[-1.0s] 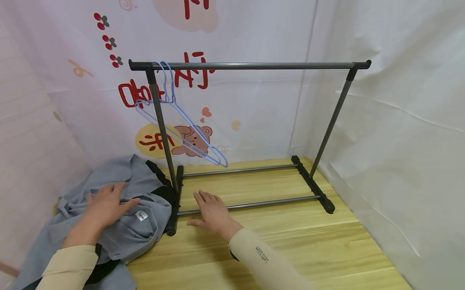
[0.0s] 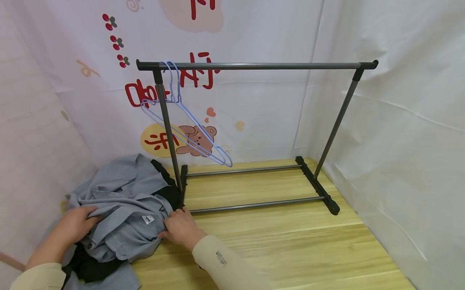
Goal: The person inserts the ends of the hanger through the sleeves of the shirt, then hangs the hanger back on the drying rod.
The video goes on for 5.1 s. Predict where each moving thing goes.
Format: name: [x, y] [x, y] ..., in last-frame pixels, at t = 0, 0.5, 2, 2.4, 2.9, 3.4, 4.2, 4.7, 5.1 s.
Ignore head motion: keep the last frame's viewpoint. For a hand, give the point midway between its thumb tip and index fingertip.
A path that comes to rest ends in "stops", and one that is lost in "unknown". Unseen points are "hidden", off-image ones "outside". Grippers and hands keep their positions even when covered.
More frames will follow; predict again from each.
gray-blue button-up shirt: [125, 216] [136, 211] [238, 201] [225, 215] [218, 222] stops
light blue wire hanger: [190, 123] [190, 123] [190, 123] [190, 123] [190, 123] [190, 123] [190, 124] [193, 117] [208, 100]
left hand: [97, 216] [106, 177] [212, 171] [187, 200] [195, 200] [207, 208] [203, 204] stops
right hand: [163, 233] [181, 200] [275, 159] [251, 192] [245, 200] [246, 171] [204, 131] [209, 127] [232, 117]

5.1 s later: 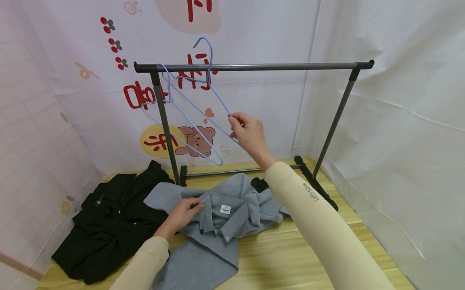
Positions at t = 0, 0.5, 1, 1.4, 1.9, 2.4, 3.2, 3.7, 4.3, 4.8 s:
gray-blue button-up shirt: [217, 222] [216, 220] [215, 216] [217, 214] [217, 218] [219, 219] [218, 219] [219, 215] [218, 210] [218, 206]
light blue wire hanger: [206, 101] [255, 135] [263, 163] [260, 178] [246, 183] [235, 188] [231, 192] [238, 192] [248, 190] [259, 186]
left hand: [204, 204] [204, 202] [195, 197] [194, 191] [200, 198] [205, 199] [222, 193] [215, 199] [188, 201] [185, 220]
right hand: [230, 118] [285, 145] [297, 168] [294, 177] [279, 180] [265, 182] [235, 179] [240, 192] [248, 187] [261, 182]

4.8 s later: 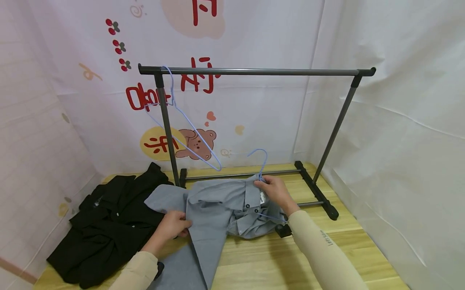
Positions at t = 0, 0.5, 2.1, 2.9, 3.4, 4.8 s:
gray-blue button-up shirt: [218, 209] [216, 204] [218, 199] [219, 199] [216, 203] [213, 206]
light blue wire hanger: [259, 189] [266, 188] [275, 188] [278, 187] [275, 187] [252, 188]
left hand: [185, 223] [165, 192] [92, 204] [62, 212] unknown
right hand: [262, 186] [267, 185] [276, 183] [279, 183] [275, 184] [252, 186]

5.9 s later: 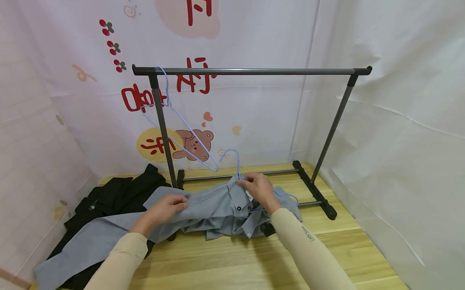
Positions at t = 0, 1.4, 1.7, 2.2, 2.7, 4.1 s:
light blue wire hanger: [240, 188] [221, 187] [216, 182] [216, 180] [209, 178] [200, 181]
left hand: [186, 209] [208, 187] [204, 186] [202, 185] [196, 185] [187, 189]
right hand: [240, 181] [243, 183] [246, 186] [231, 204] [251, 196] [262, 173]

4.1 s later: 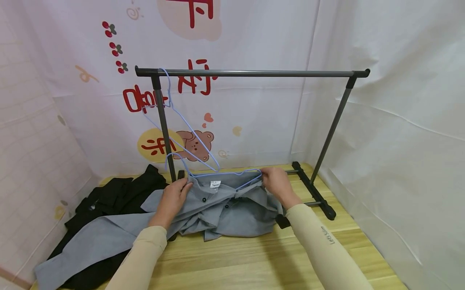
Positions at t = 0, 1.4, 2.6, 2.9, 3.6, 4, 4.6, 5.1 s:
light blue wire hanger: [201, 181] [212, 184] [217, 184] [211, 178] [212, 178] [207, 176] [200, 170] [202, 175]
left hand: [188, 189] [205, 191] [192, 195] [185, 188] [189, 188] [184, 184] [179, 181] [181, 186]
right hand: [262, 173] [224, 189] [252, 188] [257, 183] [261, 183] [262, 183] [278, 192] [303, 197]

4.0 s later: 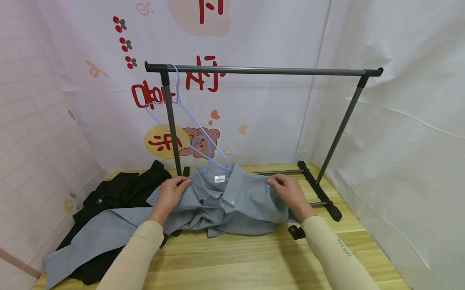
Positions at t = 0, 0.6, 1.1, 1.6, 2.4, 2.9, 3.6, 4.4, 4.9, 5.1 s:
gray-blue button-up shirt: [222, 206] [223, 202] [225, 203] [226, 208] [225, 213] [225, 213] [226, 206] [236, 195] [239, 187] [239, 183]
light blue wire hanger: [214, 173] [206, 167] [208, 172] [218, 177] [223, 183] [225, 184] [246, 175] [275, 162] [293, 157] [301, 155]
left hand: [190, 181] [185, 178] [187, 182] [197, 185] [201, 189] [204, 189] [181, 187] [145, 206] [106, 205] [111, 189]
right hand: [268, 182] [284, 191] [310, 198] [293, 181] [253, 190] [251, 190] [273, 182] [301, 177] [313, 175] [318, 174]

